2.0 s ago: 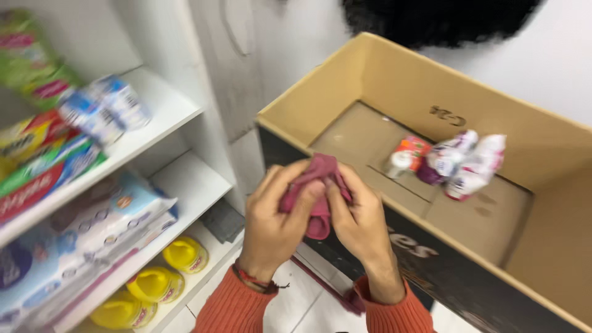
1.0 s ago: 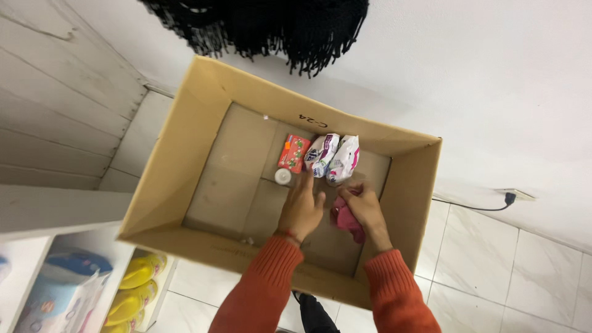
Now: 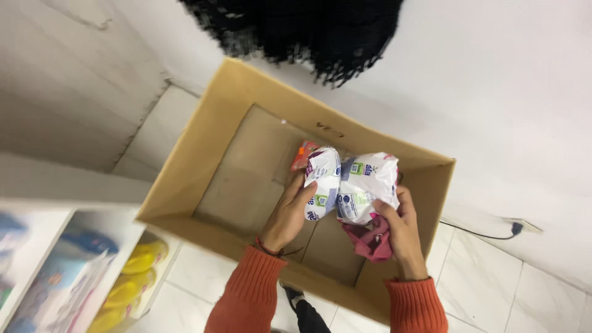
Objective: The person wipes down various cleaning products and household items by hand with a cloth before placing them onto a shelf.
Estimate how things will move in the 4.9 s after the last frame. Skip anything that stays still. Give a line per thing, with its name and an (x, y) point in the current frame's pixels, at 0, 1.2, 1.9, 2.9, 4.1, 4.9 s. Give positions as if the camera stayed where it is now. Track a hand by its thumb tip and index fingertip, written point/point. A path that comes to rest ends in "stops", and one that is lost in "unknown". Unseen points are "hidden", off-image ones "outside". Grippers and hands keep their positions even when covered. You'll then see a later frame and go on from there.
dark pink cloth: (372, 239) (120, 284) (74, 208) (70, 221) (176, 275) (217, 302)
white and purple Ala detergent bag: (322, 182) outside outside outside (8, 195) (41, 208)
white and pink Ala detergent bag: (368, 186) (63, 252) outside outside stops
left hand: (318, 180)/(315, 164) outside outside outside/(62, 330) (47, 194)/(41, 191) (222, 315)/(211, 277)
right hand: (376, 203)/(381, 186) (84, 276)/(87, 239) (20, 195)/(25, 184) (17, 231)/outside (143, 267)/(141, 262) (223, 297)/(215, 290)

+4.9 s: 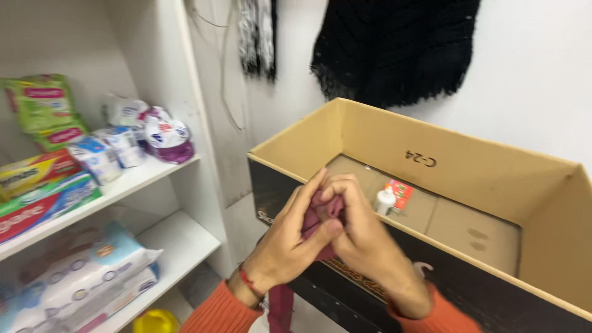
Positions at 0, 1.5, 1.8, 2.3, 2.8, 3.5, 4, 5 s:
dark pink cloth: (321, 218) (422, 244) (426, 245) (400, 206) (238, 264) outside outside outside
red matchbox: (399, 193) (401, 211) (401, 214) (361, 172) (190, 220) (42, 306) outside outside
small white bottle with green label: (385, 201) (385, 205) (369, 171) (286, 129) (125, 252) outside outside outside
left hand: (333, 217)/(326, 172) (385, 220)/(383, 213) (377, 185)/(369, 183) (308, 145)/(302, 141) (161, 236)/(138, 237) outside outside outside
right hand: (331, 211)/(322, 202) (396, 222)/(413, 205) (401, 213)/(413, 210) (372, 170)/(370, 167) (211, 216)/(211, 204) (89, 284)/(90, 275) outside outside

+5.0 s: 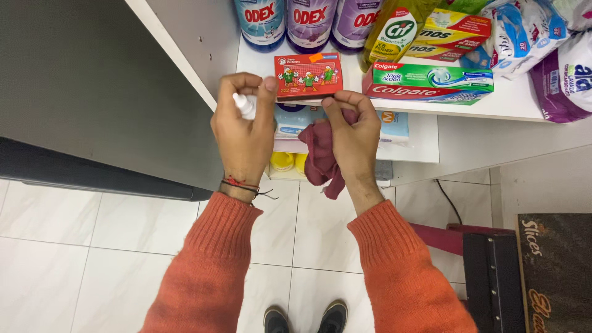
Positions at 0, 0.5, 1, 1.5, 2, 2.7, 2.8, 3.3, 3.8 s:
dark pink cloth: (321, 154) (337, 177) (335, 169) (357, 211) (499, 324) outside outside outside outside
small white bottle with green label: (246, 106) (261, 67) stops
left hand: (270, 78)/(260, 81) (286, 88)/(248, 36) (286, 84)/(234, 44) (346, 168)/(312, 123) outside/(497, 314) outside outside outside unknown
right hand: (326, 102)/(336, 95) (336, 125)/(340, 125) (331, 111)/(337, 98) (356, 163)/(357, 140) (522, 329)/(519, 262) outside outside outside outside

